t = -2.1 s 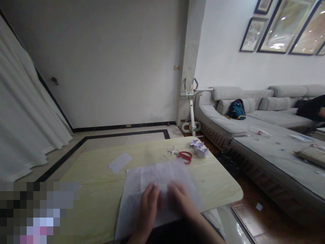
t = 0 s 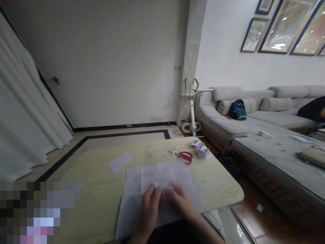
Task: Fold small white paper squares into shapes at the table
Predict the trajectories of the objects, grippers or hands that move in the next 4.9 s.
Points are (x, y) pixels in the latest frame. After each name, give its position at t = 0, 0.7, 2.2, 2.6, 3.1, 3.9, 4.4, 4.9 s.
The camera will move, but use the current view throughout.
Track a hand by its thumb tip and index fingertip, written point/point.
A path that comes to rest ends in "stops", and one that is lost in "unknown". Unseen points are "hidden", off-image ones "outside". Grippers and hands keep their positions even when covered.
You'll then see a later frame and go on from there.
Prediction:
small folded white paper shape: (164, 188) (166, 190) (166, 191) (166, 189) (164, 190) (167, 186) (170, 183) (170, 182)
left hand: (161, 190)/(160, 189) (162, 192)/(160, 190) (165, 189)/(165, 190) (162, 189)/(162, 190) (162, 188)/(160, 195) (165, 187)/(167, 185) (163, 187)/(165, 184) (165, 187)/(165, 182)
right hand: (166, 189)/(167, 196) (166, 193)/(167, 191) (168, 188)/(171, 196) (169, 188)/(171, 196) (168, 189)/(170, 195) (167, 185)/(170, 193) (166, 185)/(170, 186) (169, 187)/(167, 184)

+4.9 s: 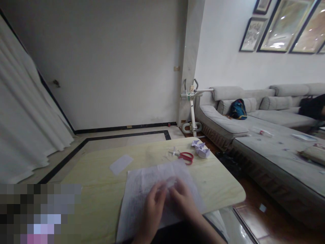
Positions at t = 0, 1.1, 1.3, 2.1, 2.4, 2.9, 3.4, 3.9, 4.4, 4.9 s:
left hand: (165, 188)/(166, 183) (168, 189)/(167, 187) (169, 190)/(168, 187) (168, 191)/(167, 186) (167, 190)/(167, 186) (163, 192)/(167, 188) (161, 189)/(164, 188) (161, 188)/(164, 189) (163, 192)/(166, 186) (164, 195)/(170, 186)
right hand: (169, 188)/(167, 184) (172, 186)/(170, 184) (170, 186)/(167, 184) (169, 187)/(168, 187) (170, 188)/(169, 187) (171, 188)/(171, 187) (169, 190)/(172, 192) (168, 190)/(168, 192) (170, 188)/(172, 191) (171, 185)/(168, 185)

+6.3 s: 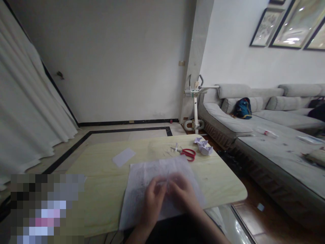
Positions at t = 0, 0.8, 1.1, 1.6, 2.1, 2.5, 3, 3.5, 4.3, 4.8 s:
right hand: (170, 182)/(170, 180) (171, 182)/(170, 181) (171, 184)/(168, 181) (172, 184)/(170, 182) (171, 182)/(168, 183) (172, 180)/(173, 184) (171, 180)/(173, 188) (171, 180)/(175, 188) (173, 181)/(173, 187) (172, 183)/(172, 187)

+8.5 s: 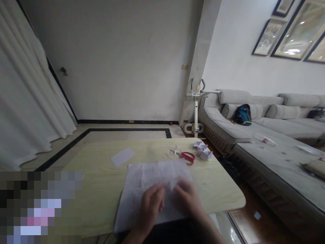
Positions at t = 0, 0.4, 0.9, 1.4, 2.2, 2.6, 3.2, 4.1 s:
small folded white paper shape: (171, 185) (183, 188) (207, 145) (205, 148) (204, 150) (204, 151) (203, 151) (208, 165)
left hand: (164, 188)/(168, 187) (162, 186)/(165, 184) (167, 189)/(169, 187) (168, 191)/(171, 189) (170, 191)/(173, 193) stops
right hand: (174, 187)/(174, 190) (179, 188)/(182, 192) (211, 145)/(209, 146) (209, 148)/(208, 150) (207, 150)/(206, 152) (209, 153)/(208, 155) (208, 156)/(207, 156) (212, 150)/(210, 151)

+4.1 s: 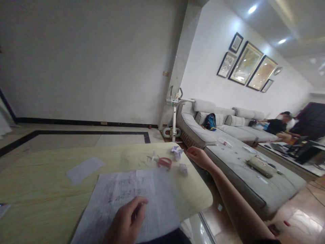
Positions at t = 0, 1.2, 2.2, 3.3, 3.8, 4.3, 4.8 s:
small folded white paper shape: (183, 169) (188, 160) (184, 158) (183, 162) stops
flat white paper sheet: (80, 173) (80, 173) (73, 177) (136, 195) (145, 198) (146, 200) (143, 203)
left hand: (146, 207)/(149, 204) (145, 213)/(148, 214) (83, 179)/(81, 170) (131, 217)/(132, 189) outside outside outside
right hand: (187, 154)/(186, 155) (186, 161)/(189, 163) (180, 159)/(187, 162) (147, 191)/(149, 197) (154, 196)/(155, 197) (153, 197)/(154, 196) (152, 195)/(154, 200)

